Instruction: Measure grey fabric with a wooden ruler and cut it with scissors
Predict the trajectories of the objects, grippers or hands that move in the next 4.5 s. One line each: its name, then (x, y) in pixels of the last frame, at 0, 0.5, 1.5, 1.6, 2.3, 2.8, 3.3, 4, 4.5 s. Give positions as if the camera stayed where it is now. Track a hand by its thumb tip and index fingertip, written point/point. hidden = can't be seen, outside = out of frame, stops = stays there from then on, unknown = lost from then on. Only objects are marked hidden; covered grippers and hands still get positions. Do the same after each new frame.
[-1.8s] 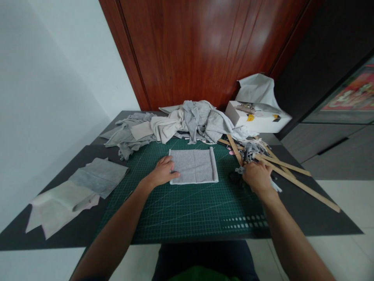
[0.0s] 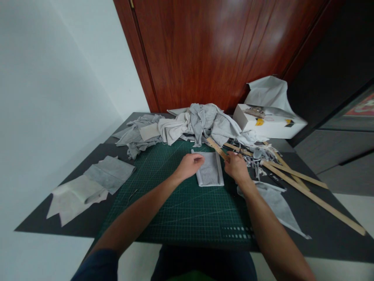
grey fabric panel with curled edges: (209, 169) (212, 171) (211, 169) (211, 169) (212, 170) (209, 168) (206, 169) (201, 168) (198, 169)
short wooden ruler: (221, 152) (210, 158) (208, 162) (207, 161) (203, 152) (201, 155) (206, 159) (211, 160) (210, 160)
left hand: (204, 161)/(205, 160) (207, 152)/(207, 154) (194, 153)/(194, 152) (190, 151)/(190, 151) (196, 157)/(196, 159) (212, 177)/(205, 177) (186, 176)/(193, 177) (179, 175)/(181, 176) (174, 175)/(171, 173)
right hand: (227, 162)/(226, 153) (220, 168)/(216, 159) (233, 181)/(233, 175) (236, 182)/(234, 175) (218, 165)/(215, 159) (216, 168)/(212, 167) (220, 171)/(219, 168) (225, 171)/(223, 167) (225, 171)/(223, 167)

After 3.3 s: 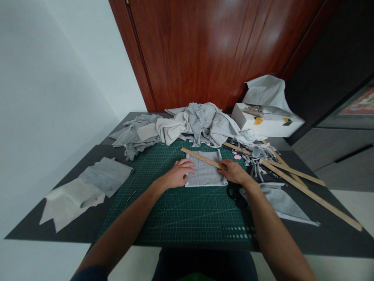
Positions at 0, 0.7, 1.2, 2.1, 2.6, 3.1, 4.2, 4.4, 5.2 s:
grey fabric panel with curled edges: (206, 169) (201, 169) (198, 169) (196, 169) (191, 166) stops
short wooden ruler: (205, 159) (210, 160) (210, 160) (207, 159) (191, 176) (203, 180) (203, 179) (197, 175) (202, 177)
left hand: (186, 177)/(193, 177) (178, 176)/(180, 177) (174, 175)/(170, 174) (168, 177)/(175, 163) (169, 181)/(175, 165) (167, 186)/(175, 164) (180, 184)/(180, 179) (174, 180)/(172, 176) (184, 180)/(185, 178)
right hand: (220, 171)/(219, 167) (225, 171)/(223, 167) (225, 171)/(223, 167) (223, 168)/(222, 165) (214, 178)/(211, 176) (223, 181)/(219, 179) (216, 180)/(210, 177) (214, 178)/(208, 172) (220, 181)/(220, 175)

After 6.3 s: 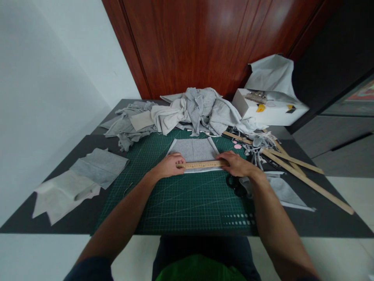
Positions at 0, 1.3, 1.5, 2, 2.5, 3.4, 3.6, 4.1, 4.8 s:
short wooden ruler: (202, 165) (192, 169) stops
left hand: (182, 169)/(184, 167) (173, 162)/(179, 163) (164, 164)/(169, 162) (159, 167)/(166, 163) (161, 167)/(164, 165) (162, 168)/(162, 166) (161, 168)/(162, 162) stops
right hand: (223, 168)/(215, 162) (206, 169)/(202, 169) stops

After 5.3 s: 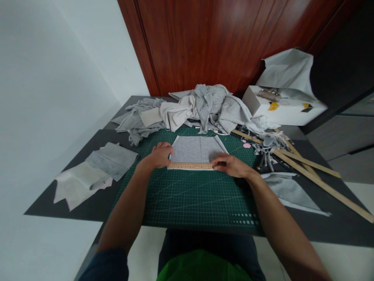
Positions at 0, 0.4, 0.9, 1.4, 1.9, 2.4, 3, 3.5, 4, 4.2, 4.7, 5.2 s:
left hand: (167, 162)/(172, 156) (175, 163)/(178, 167) (204, 177)/(200, 165) (207, 178)/(200, 166) (206, 179)/(201, 166) stops
right hand: (214, 168)/(211, 166) (218, 165)/(215, 166) (219, 165)/(217, 167) (231, 159)/(223, 157) (236, 160)/(229, 160) (251, 166)/(245, 165) (248, 147)/(247, 147) (246, 146)/(243, 144) (245, 146)/(246, 146) (244, 146)/(245, 147) (245, 146)/(245, 147) (237, 160)/(232, 163)

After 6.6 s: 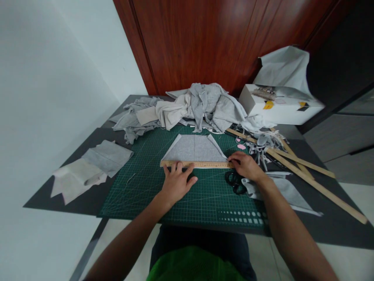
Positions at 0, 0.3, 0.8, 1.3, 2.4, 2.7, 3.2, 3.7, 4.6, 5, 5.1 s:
short wooden ruler: (197, 165) (196, 165) (196, 165) (196, 164) (188, 164) (189, 166) (196, 167) stops
left hand: (195, 177)/(193, 165) (195, 177)/(193, 165) (195, 176)/(193, 165) (195, 176)/(193, 165) (181, 176)/(181, 165) (183, 177)/(182, 165) (197, 180)/(194, 166) stops
right hand: (232, 161)/(227, 163) (233, 161)/(227, 162) (231, 161)/(225, 162) (224, 163)/(220, 164) (231, 164)/(223, 162) (228, 164)/(223, 163) (227, 164)/(224, 163) (227, 165)/(224, 163) (230, 165)/(224, 163) stops

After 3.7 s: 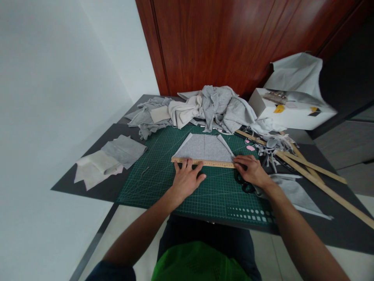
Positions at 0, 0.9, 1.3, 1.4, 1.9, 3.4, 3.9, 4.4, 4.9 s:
pink tailor's chalk: (251, 148) (251, 148) (251, 148) (251, 148) (251, 148) (250, 147) (244, 149) (236, 156) (237, 157)
left hand: (205, 175)/(203, 163) (207, 175)/(204, 163) (207, 175)/(204, 162) (207, 175)/(204, 162) (206, 173)/(203, 162) (222, 171)/(215, 165) (231, 172)/(226, 163) (235, 171)/(229, 168) (230, 166)/(229, 170)
right hand: (236, 164)/(233, 162) (239, 164)/(233, 162) (239, 164)/(233, 162) (239, 164)/(233, 162) (244, 164)/(234, 161) (249, 146)/(248, 148) (246, 147)/(243, 152) (237, 156)/(234, 156) (237, 157)/(234, 155)

